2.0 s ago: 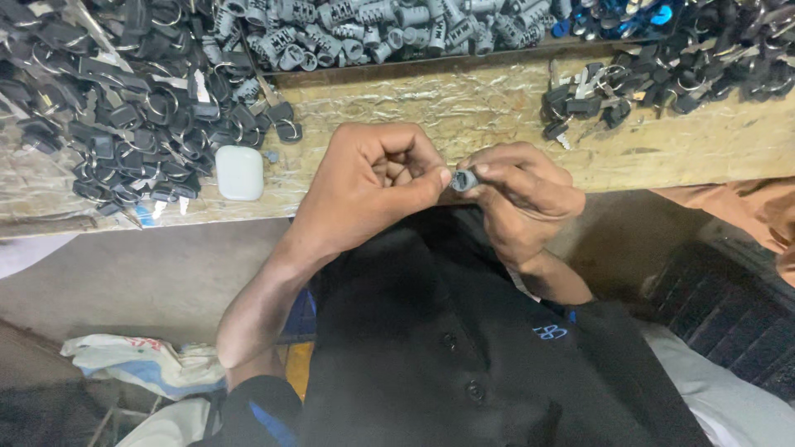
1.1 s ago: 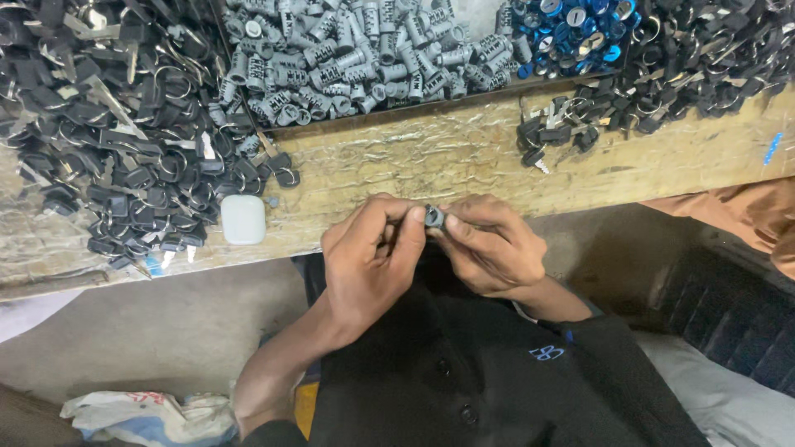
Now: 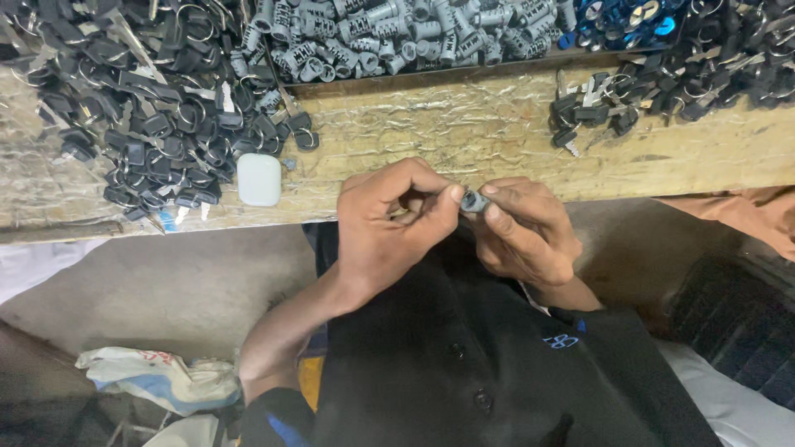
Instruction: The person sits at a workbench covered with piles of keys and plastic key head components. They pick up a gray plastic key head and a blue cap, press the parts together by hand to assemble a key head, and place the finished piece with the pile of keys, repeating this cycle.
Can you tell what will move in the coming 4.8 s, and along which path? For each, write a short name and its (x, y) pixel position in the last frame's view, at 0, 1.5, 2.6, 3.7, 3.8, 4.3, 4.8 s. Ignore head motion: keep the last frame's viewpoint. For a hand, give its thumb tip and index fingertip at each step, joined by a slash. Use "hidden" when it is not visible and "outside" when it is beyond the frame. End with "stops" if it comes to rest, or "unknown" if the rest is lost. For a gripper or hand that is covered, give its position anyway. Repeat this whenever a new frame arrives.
gray slotted lock cylinder: (472, 201) (437, 191) (413, 147) (453, 189) (420, 176) (452, 187) (438, 216)
blue round cap: hidden hidden hidden (459, 186) (427, 172) (458, 184) (443, 212)
pair of black-headed keys on a ring: (564, 138) (564, 138) (564, 138) (564, 138) (564, 138) (610, 198) (481, 224)
left hand: (457, 193)/(445, 201) (436, 176)/(437, 173) (412, 146)/(408, 140) (456, 191)/(457, 179) (422, 178)/(423, 166) (459, 186)/(460, 181) (448, 216)/(447, 204)
right hand: (471, 204)/(486, 205) (476, 194)/(476, 180) unknown

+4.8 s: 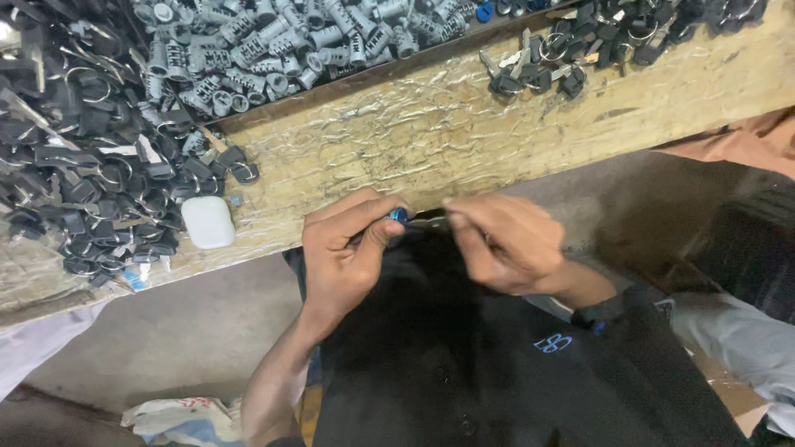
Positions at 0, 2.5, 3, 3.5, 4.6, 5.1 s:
gray slotted lock cylinder: (395, 220) (392, 134) (408, 148) (398, 140) (391, 134) (388, 133)
blue round cap: (399, 215) (405, 132) (421, 145) (411, 137) stops
pair of black-headed keys on a ring: (431, 221) (417, 116) (427, 126) (426, 123) (418, 121) (415, 116)
left hand: (406, 218)/(403, 205) (396, 150)/(398, 140) (389, 153)/(384, 149) (366, 149)/(374, 152) (390, 174)/(385, 178) (376, 158)/(365, 157)
right hand: (449, 203)/(448, 193) (431, 4)/(434, 8) unknown

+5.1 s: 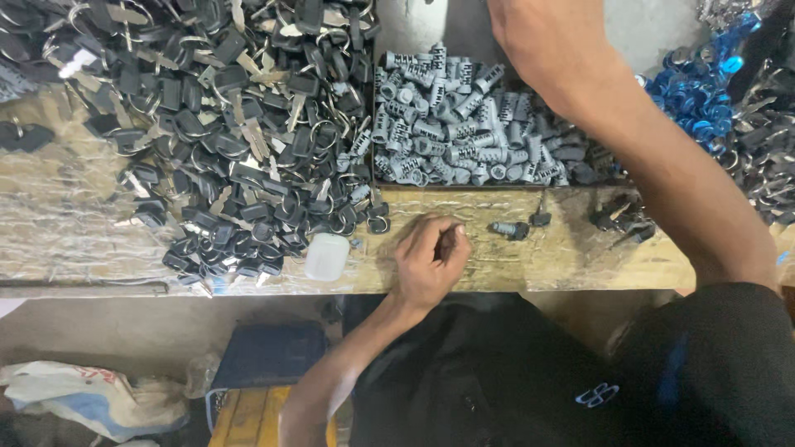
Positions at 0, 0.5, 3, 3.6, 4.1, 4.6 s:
gray slotted lock cylinder: hidden hidden (622, 81) (527, 261) (512, 265) (500, 270)
left hand: (462, 228)/(455, 225) (461, 224)/(455, 223) (447, 226)/(458, 234) (515, 259)/(522, 270) (500, 264)/(489, 263) (491, 262)/(493, 254)

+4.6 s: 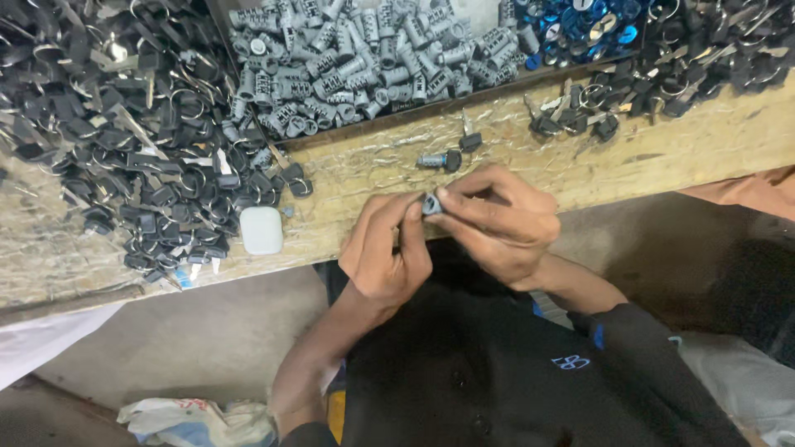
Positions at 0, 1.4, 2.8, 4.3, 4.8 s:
gray slotted lock cylinder: (431, 205) (410, 176) (403, 200) hidden hidden
left hand: (415, 197)/(413, 188) (409, 169)/(406, 161) (403, 196)/(417, 193) (431, 217)/(432, 214) (397, 182)/(402, 181)
right hand: (438, 215)/(444, 194) outside (473, 166)/(496, 142) (440, 220)/(432, 200) unknown

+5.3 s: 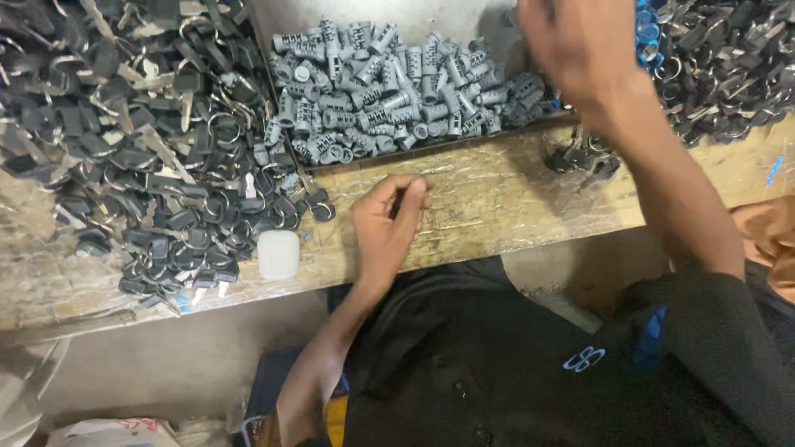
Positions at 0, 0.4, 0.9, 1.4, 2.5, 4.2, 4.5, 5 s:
tiny metal shutter with spring: hidden (451, 228) hidden hidden (477, 228) hidden (426, 220) (438, 242)
left hand: (418, 186)/(425, 189) (442, 227)/(450, 225) (415, 189)/(412, 186) (425, 199)/(430, 196) (468, 229)/(471, 239) (413, 193)/(413, 197) (416, 216)/(423, 213) (425, 238)/(432, 231)

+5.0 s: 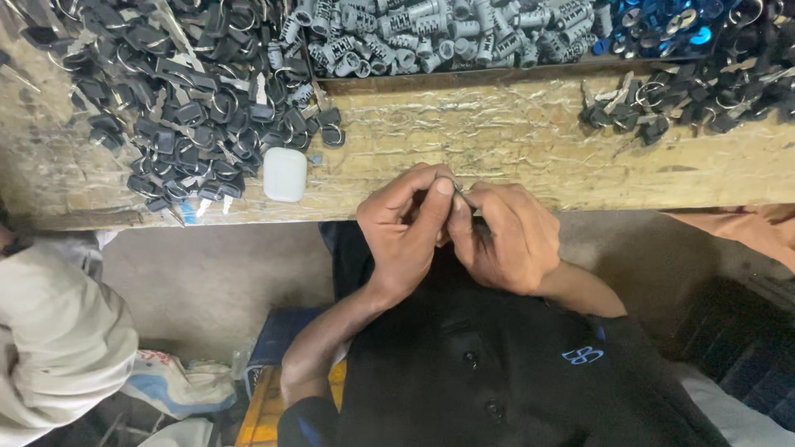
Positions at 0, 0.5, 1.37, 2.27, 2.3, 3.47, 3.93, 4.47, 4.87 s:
gray slotted lock cylinder: hidden hidden hidden (483, 199) (482, 199) (447, 187) (430, 155) (431, 155) (481, 186)
tiny metal shutter with spring: (456, 189) (436, 181) (421, 163) hidden hidden hidden hidden hidden hidden
left hand: (443, 184)/(451, 179) (431, 187)/(437, 184) (413, 158)/(422, 169) (468, 194)/(470, 198) (467, 193)/(469, 199) (443, 177)/(439, 174) (430, 157)/(429, 153) (431, 159)/(430, 152) (469, 187)/(468, 182)
right hand: (457, 188)/(471, 186) (444, 190)/(443, 171) unknown

